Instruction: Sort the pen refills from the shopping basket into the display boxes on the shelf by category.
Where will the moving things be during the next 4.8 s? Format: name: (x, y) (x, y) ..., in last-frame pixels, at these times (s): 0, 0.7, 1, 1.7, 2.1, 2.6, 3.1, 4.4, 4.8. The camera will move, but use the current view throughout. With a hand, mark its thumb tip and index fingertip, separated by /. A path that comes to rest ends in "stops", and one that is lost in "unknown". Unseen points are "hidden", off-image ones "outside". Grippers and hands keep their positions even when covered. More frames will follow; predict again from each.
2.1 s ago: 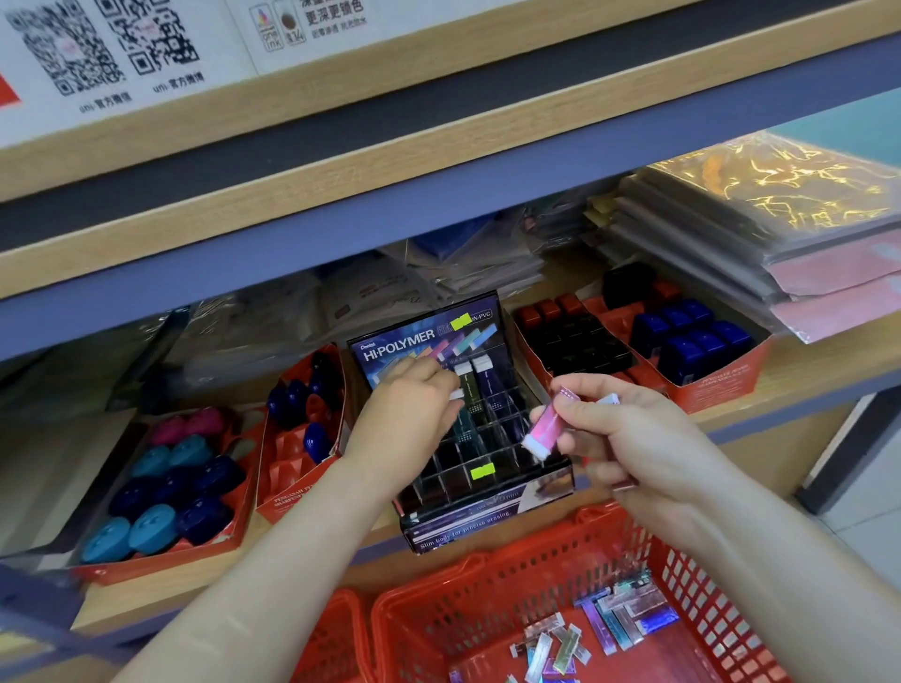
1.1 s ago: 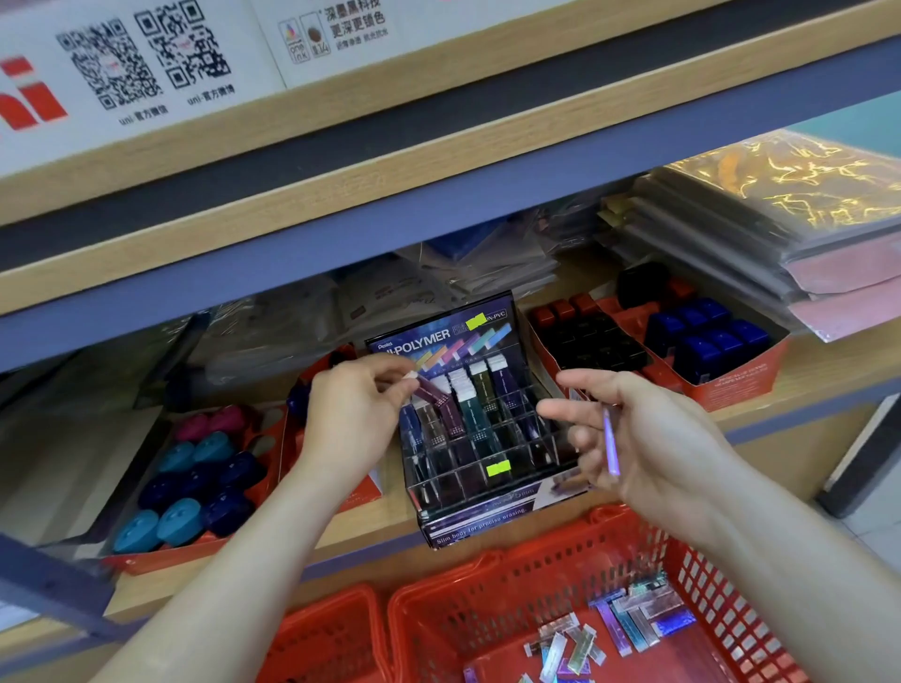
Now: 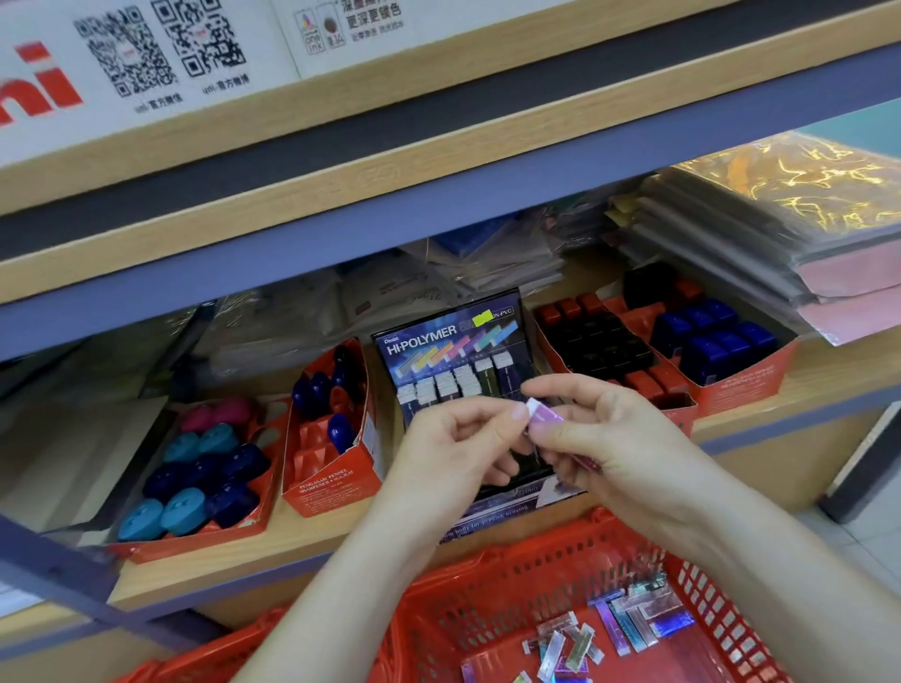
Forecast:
pink refill case: (555, 424) (422, 413) (429, 406) (451, 409) stops
blue refill case: hidden hidden hidden hidden hidden hidden hidden outside (507, 629)
left hand: (526, 411)/(543, 424) (407, 397)/(414, 392) (414, 391)/(419, 386) (444, 386)/(443, 373) (434, 393)/(429, 376) outside/(556, 677) outside outside (536, 600)/(548, 617)
right hand: (521, 437)/(513, 393) (551, 451)/(545, 393) (547, 435)/(554, 425) (546, 431)/(552, 425) (560, 442)/(542, 402) (677, 640)/(660, 627) outside (562, 669)/outside (525, 596)/(504, 605)

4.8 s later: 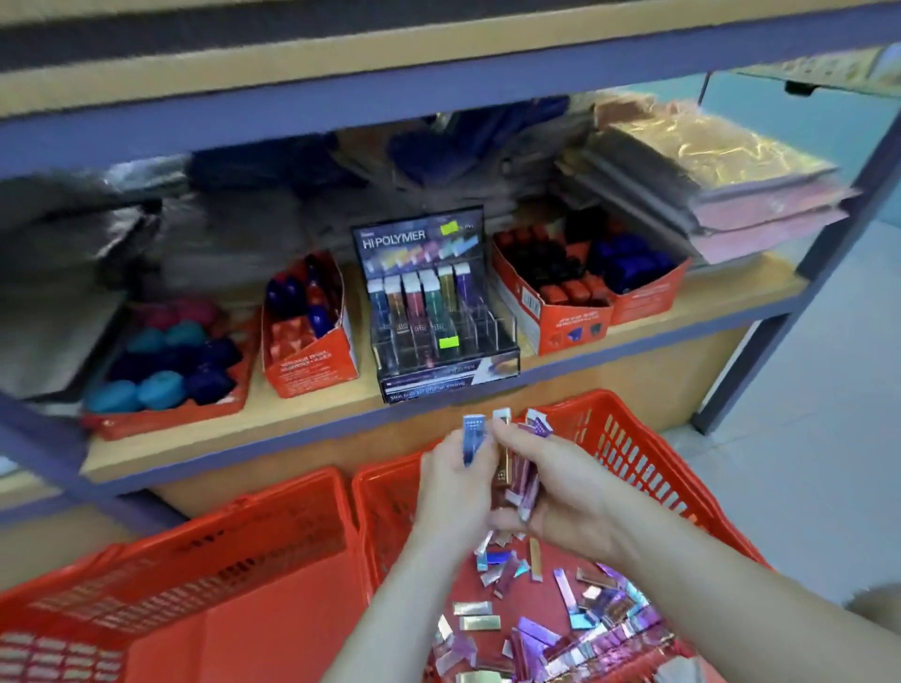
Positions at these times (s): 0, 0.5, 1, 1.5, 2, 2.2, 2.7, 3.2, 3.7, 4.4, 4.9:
blue refill case: (473, 437) (408, 353) (352, 281) (374, 295) (388, 314) (389, 318) (394, 298) stops
pink refill case: hidden (475, 363) (488, 339) (498, 320) (481, 295) (474, 299) (459, 305) (415, 290) (426, 306) (435, 300) (443, 295)
gold refill case: hidden hidden hidden hidden (497, 290) (494, 299) (479, 313) (506, 295) (499, 295) (460, 299) (451, 267)
pink refill case: hidden hidden hidden hidden hidden hidden hidden hidden (518, 292) (512, 287) (539, 283)
dark pink refill case: hidden hidden hidden hidden (516, 328) (513, 335) (499, 347) (524, 330) (526, 334) (540, 328) (550, 324)
purple refill case: hidden hidden hidden hidden (528, 275) (524, 281) (511, 290) (537, 277) (535, 277) (523, 283) (552, 271)
right hand: (484, 425)/(467, 436) (448, 317)/(434, 329) (470, 341)/(467, 334) (482, 322)/(469, 306) (475, 292)/(457, 288) (466, 299)/(458, 300) (451, 302)/(449, 308) (489, 288)/(478, 288) (484, 292)/(474, 283) (467, 299)/(468, 295) (523, 279)/(512, 278)

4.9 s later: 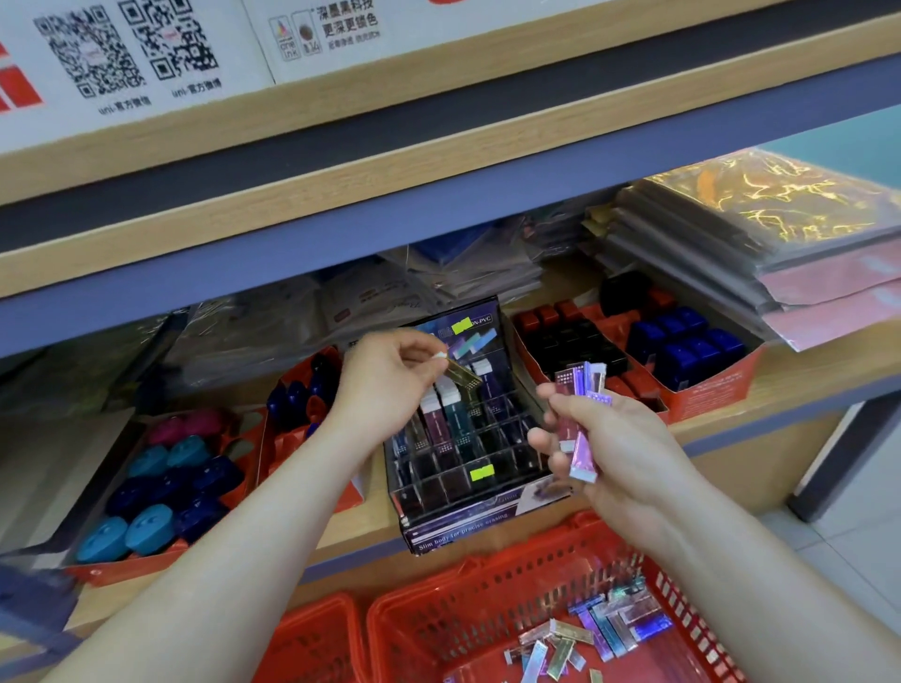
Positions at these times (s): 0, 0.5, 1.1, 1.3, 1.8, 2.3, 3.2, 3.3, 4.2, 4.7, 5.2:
gold refill case: (460, 375) hidden hidden hidden (467, 397) stops
pink refill case: (566, 401) (560, 401) (544, 396) (532, 407) (411, 431) (433, 428) (433, 432) (433, 432) hidden hidden hidden
dark pink refill case: (584, 453) (587, 452) (595, 471) (582, 481) (556, 463) (585, 483) (558, 446) (555, 453) (415, 421) (435, 422) (441, 431)
purple refill case: (581, 383) (580, 378) (589, 399) (567, 408) (556, 412) (545, 419) (543, 433) (538, 436) (541, 440) (533, 427) (505, 418)
bronze refill case: (597, 377) (601, 376) (606, 377) (584, 386) (571, 389) (557, 389) (573, 384) (574, 383) (527, 397) (527, 387) (532, 417)
left hand: (443, 358)/(449, 353) (462, 360)/(463, 363) (516, 368)/(524, 391) (537, 432)/(526, 420) (388, 428)/(389, 413) (413, 397)/(422, 381) (560, 481)/(535, 472) (560, 494)/(540, 481) (382, 415)/(393, 405) (425, 406)/(424, 392) (434, 401)/(433, 388)
right hand: (545, 396)/(532, 391) (553, 402)/(541, 387) (539, 402)/(536, 387) (524, 423)/(530, 413) (528, 436)/(514, 396) (528, 401)/(508, 405) (540, 379)/(527, 397) (537, 381)/(526, 398) (513, 422)/(494, 410) (510, 419)/(496, 400) (503, 424)/(489, 407)

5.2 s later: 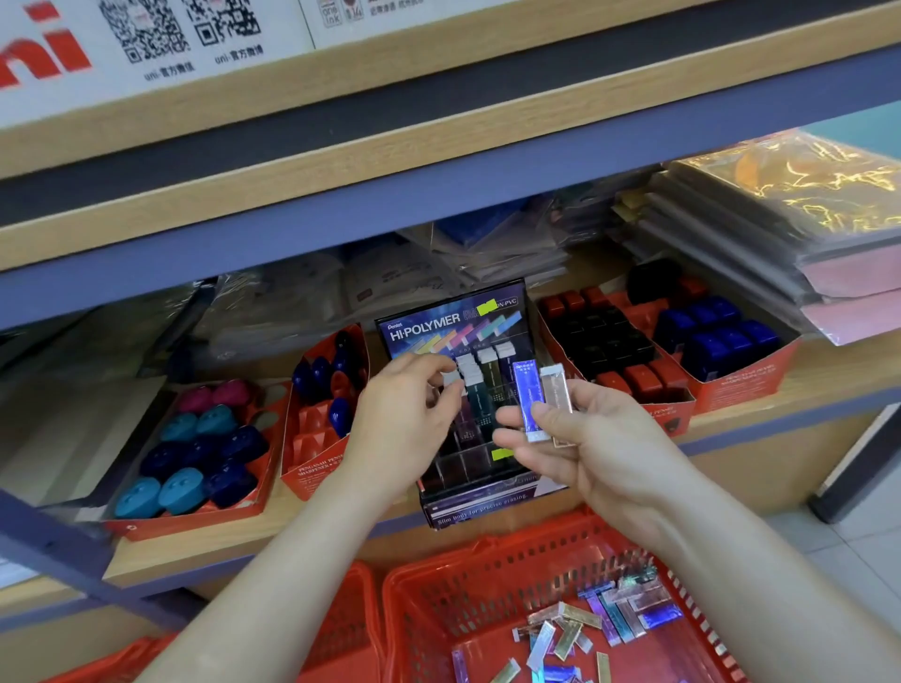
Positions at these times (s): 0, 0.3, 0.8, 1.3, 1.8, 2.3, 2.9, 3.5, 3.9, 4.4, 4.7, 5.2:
purple refill case: (531, 400) (522, 396) (521, 398) (510, 357) (515, 373) stops
bronze refill case: (558, 400) (555, 422) (585, 416) (597, 394) (591, 388) (521, 408) (421, 388) (430, 388) (433, 408) (435, 406) (435, 406) hidden
left hand: (459, 380)/(458, 368) (535, 438)/(515, 428) (490, 392)/(493, 376) (497, 335)/(505, 329) (512, 347)/(511, 340) (529, 394)/(532, 387) (406, 371)/(412, 365) (421, 364)/(422, 350) (435, 396)/(429, 380) (486, 586)/(499, 590) outside outside/(532, 615)
right hand: (528, 406)/(514, 388) (517, 407)/(500, 408) (536, 405)/(530, 403) (582, 389)/(567, 384) (576, 385)/(569, 379) (519, 419)/(516, 411) (544, 426)/(535, 395) (552, 429)/(536, 399) (549, 433)/(528, 395) (616, 544)/(609, 548) outside (635, 645)/(647, 580)

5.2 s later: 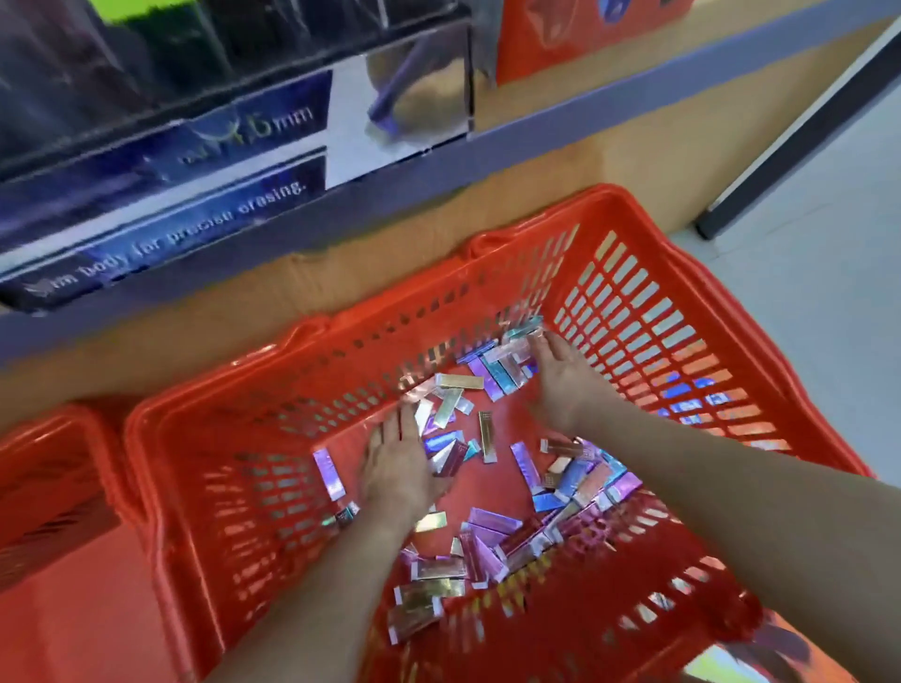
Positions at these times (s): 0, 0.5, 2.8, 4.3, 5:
left hand: (457, 472)/(404, 396) (465, 495)/(439, 463) unknown
right hand: (520, 398)/(534, 331) (514, 402)/(527, 358) unknown

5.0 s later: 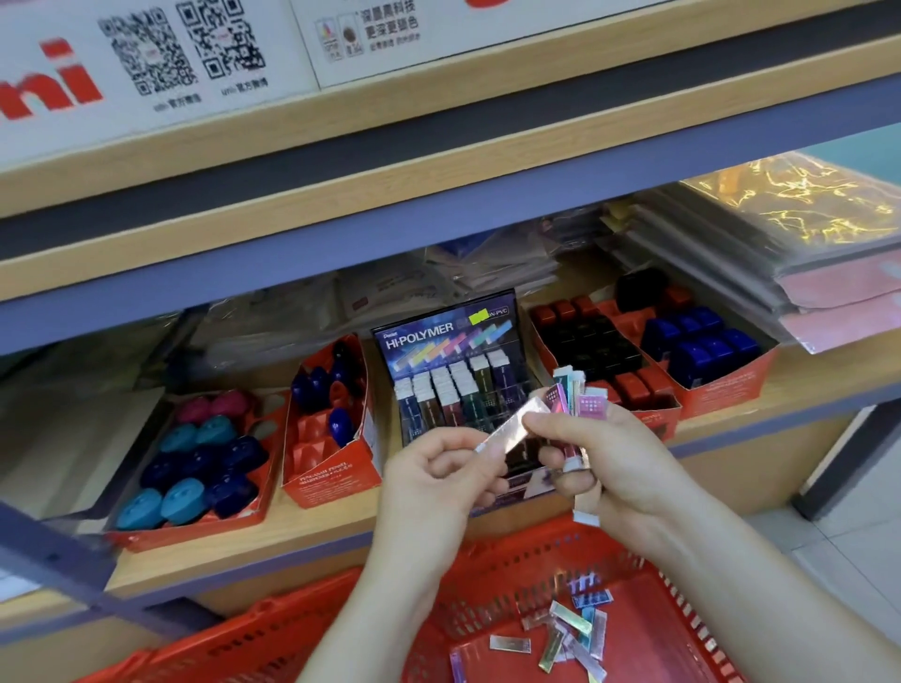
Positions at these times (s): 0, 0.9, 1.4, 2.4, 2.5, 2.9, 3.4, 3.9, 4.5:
bunch of colorful refill cases: (579, 420) (563, 437) (563, 435) (556, 433) (552, 429) (545, 442) (562, 429) stops
bronze refill case: (512, 428) (411, 405) (430, 413) (431, 420) (431, 420) hidden hidden hidden hidden
bronze refill case: (588, 499) (556, 479) (559, 475) (482, 457) (471, 454) (423, 415) (433, 421) hidden hidden
pink refill case: hidden hidden hidden (531, 429) (526, 437) (533, 450) (528, 416) (508, 411) (440, 396)
left hand: (498, 445)/(495, 443) (388, 398)/(393, 385) (426, 399)/(432, 378) (460, 474)/(449, 445) (455, 470)/(446, 437) (407, 406)/(403, 403) (432, 399)/(426, 388) (445, 391)/(453, 406) (415, 388)/(420, 388)
right hand: (522, 424)/(527, 413) (525, 434)/(520, 411) (528, 416)/(520, 400) (495, 430)/(510, 433) (489, 444)/(504, 442) (501, 430)/(499, 435) (522, 416)/(516, 405) (500, 419)/(515, 409) (529, 427)/(517, 398)

